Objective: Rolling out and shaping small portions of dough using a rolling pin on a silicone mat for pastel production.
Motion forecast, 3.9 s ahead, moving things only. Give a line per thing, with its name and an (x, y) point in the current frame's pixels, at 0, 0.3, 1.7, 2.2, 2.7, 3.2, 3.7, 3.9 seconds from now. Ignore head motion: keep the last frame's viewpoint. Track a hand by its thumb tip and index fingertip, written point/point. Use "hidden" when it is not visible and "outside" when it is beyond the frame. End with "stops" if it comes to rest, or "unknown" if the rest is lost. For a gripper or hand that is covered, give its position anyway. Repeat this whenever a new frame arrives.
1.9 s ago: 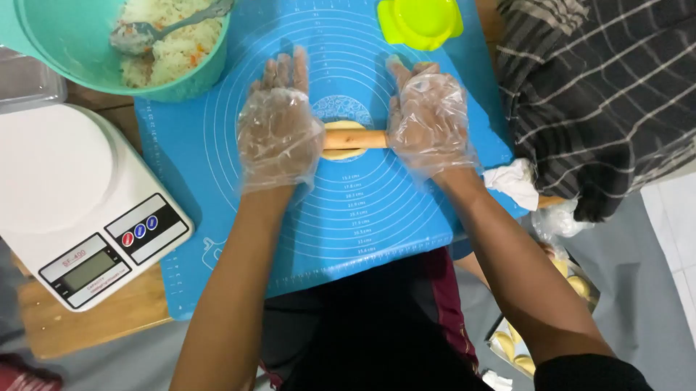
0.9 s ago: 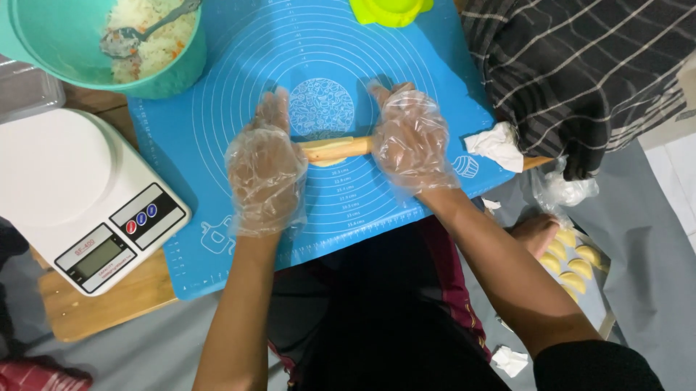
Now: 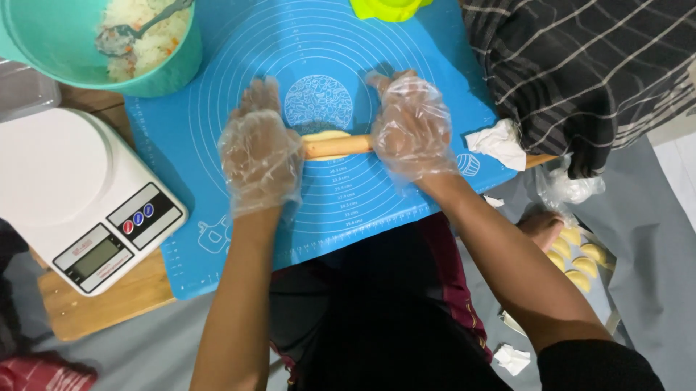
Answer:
wooden rolling pin: (337, 147) (336, 130) (334, 138) (342, 143) (345, 149) (370, 186) (342, 134) (336, 148)
pale yellow dough piece: (325, 144) (324, 128) (324, 140) (329, 145) (328, 146) (339, 125) (327, 139) (325, 135)
left hand: (279, 132)/(267, 79) (276, 102)/(264, 50) (272, 113)/(264, 83) (333, 156)/(319, 145) (314, 147)/(312, 147) (329, 112)/(325, 108) (267, 101)/(261, 97) (298, 102)/(274, 75)
right hand: (374, 93)/(371, 79) (371, 74)/(370, 63) (370, 96)/(362, 80) (374, 119)/(365, 102) (373, 147)/(367, 134) (417, 153)/(403, 155) (389, 137)/(380, 126) (340, 142)/(347, 123)

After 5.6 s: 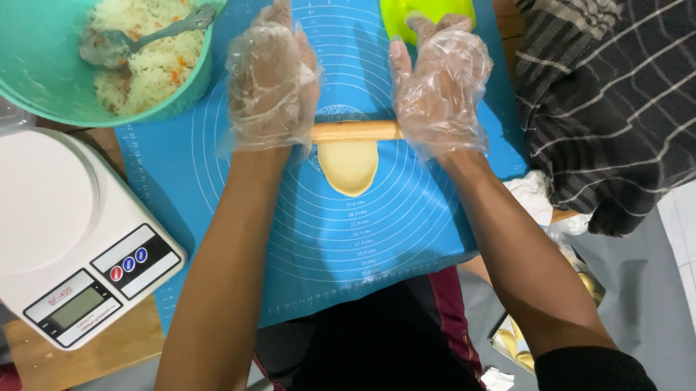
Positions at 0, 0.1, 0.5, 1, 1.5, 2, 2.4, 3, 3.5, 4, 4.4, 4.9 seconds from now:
wooden rolling pin: (355, 131) (355, 131) (352, 135) (358, 160) (361, 180) (365, 192) (371, 211) (399, 315) (537, 200) (440, 188) (362, 201) (359, 179)
pale yellow dough piece: (348, 161) (349, 160) (346, 157) (350, 159) (347, 166) (347, 167) (355, 178) (349, 172) (373, 196) (350, 184) stops
left hand: (289, 37)/(272, 19) (261, 32)/(258, 42) (296, 43)/(271, 7) (307, 100)/(277, 55) (306, 160)/(279, 111) (307, 185)/(287, 146) (325, 181)/(309, 151) (356, 144)/(349, 130) (373, 166)/(369, 163) (310, 175)/(301, 178) (300, 147)/(292, 117) (320, 123)/(291, 70)
right hand: (398, 46)/(414, 16) (398, 42)/(415, 12) (395, 58)/(407, 27) (394, 114)/(408, 74) (413, 141)/(419, 110) (420, 168)/(427, 138) (406, 209)/(406, 194) (471, 281)/(447, 268) (497, 251)/(503, 228) (473, 232)/(472, 203) (390, 205)/(398, 183) (403, 149)/(413, 104)

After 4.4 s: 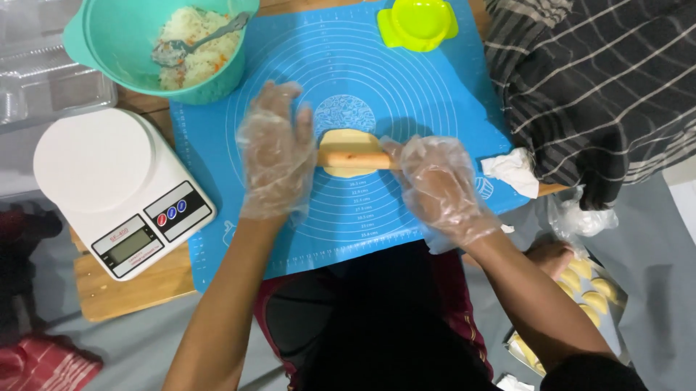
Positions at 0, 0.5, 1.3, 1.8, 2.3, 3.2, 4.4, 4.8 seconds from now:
wooden rolling pin: (357, 160) (359, 152) (355, 136) (356, 127) (357, 120) (356, 130) (359, 154) (361, 164)
left hand: (304, 102)/(301, 90) (326, 104)/(304, 64) (317, 74)/(295, 33) (310, 51)/(291, 19) (309, 39)/(299, 47) (307, 68)/(279, 30) (309, 147)/(291, 101) (313, 165)/(293, 122)
right hand: (382, 167)/(389, 151) (390, 117)/(399, 83) (391, 81)/(402, 51) (394, 67)/(405, 37) (399, 45)/(408, 54) (397, 74)/(408, 46) (406, 146)/(411, 103) (409, 157)/(415, 122)

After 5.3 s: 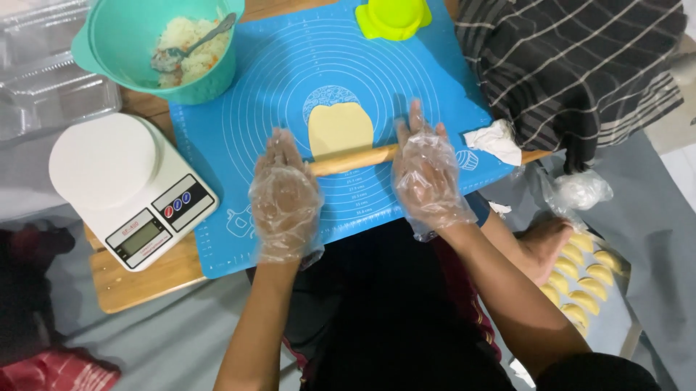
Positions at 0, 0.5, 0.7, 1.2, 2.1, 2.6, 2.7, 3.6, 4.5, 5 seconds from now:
wooden rolling pin: (353, 161) (360, 182) (362, 185) (366, 171) (352, 176) (352, 176) (352, 176) (352, 176) (355, 175) (332, 122)
pale yellow dough piece: (340, 134) (343, 134) (343, 134) (345, 136) (341, 140) (330, 101) (330, 103) (332, 114) stops
left hand: (309, 169)/(288, 132) (321, 180)/(308, 165) (323, 136)/(316, 122) (336, 104)/(334, 98) (326, 117)/(334, 121) (319, 93)/(326, 89) (316, 91)/(320, 86) (314, 97)/(310, 88) (336, 179)/(313, 189) (306, 85)/(280, 87)
right hand: (398, 147)/(397, 118) (403, 185)/(400, 150) (400, 191)/(397, 157) (394, 187)/(393, 154) (357, 124)/(355, 117) (350, 94)/(347, 92) (348, 88)/(344, 86) (352, 87)/(347, 81) (360, 146)/(385, 154) (342, 77)/(368, 98)

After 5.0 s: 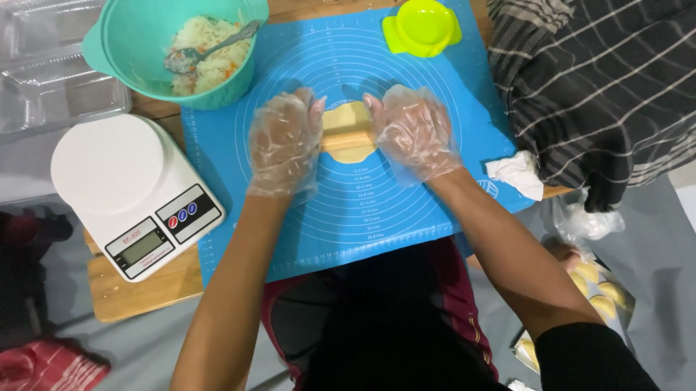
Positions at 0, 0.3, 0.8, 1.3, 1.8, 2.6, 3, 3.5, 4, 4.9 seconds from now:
wooden rolling pin: (349, 140) (351, 131) (347, 137) (351, 142) (354, 151) (356, 162) (357, 162) (358, 161) (358, 153) (354, 131)
left hand: (326, 102)/(299, 101) (315, 76)/(308, 78) (313, 81)/(291, 58) (316, 99)/(284, 63) (317, 116)/(289, 71) (313, 132)/(294, 88) (314, 132)/(294, 92) (317, 133)/(290, 89) (314, 113)/(284, 70) (300, 66)/(268, 74)
right hand: (364, 93)/(388, 117) (375, 68)/(386, 91) (362, 63)/(371, 65) (369, 75)/(371, 51) (387, 90)/(389, 70) (387, 111)/(390, 85) (380, 115)/(384, 90) (382, 109)/(387, 87) (379, 86)/(383, 72) unknown

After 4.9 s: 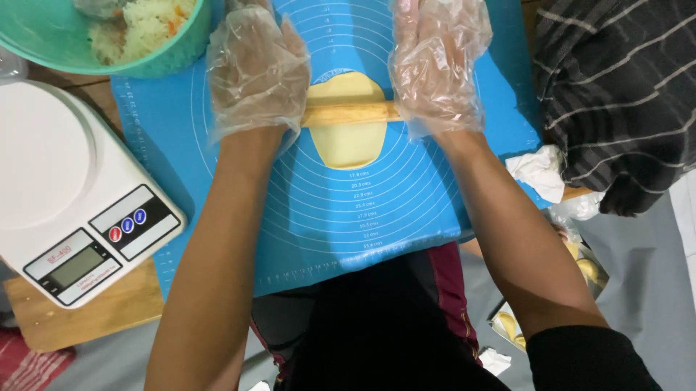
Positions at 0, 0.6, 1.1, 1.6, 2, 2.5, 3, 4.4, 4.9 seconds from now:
wooden rolling pin: (351, 113) (347, 113) (344, 87) (340, 72) (341, 63) (344, 55) (350, 81) (346, 40) (346, 31)
pale yellow dough piece: (347, 122) (345, 122) (341, 112) (340, 108) (339, 106) (340, 101) (345, 113) (344, 104) (345, 106)
left hand: (281, 21)/(237, 31) (306, 60)/(270, 3) (295, 21)/outside outside (265, 0)/(271, 19) outside (319, 17)/outside (283, 0)/(286, 20) outside/(288, 0)

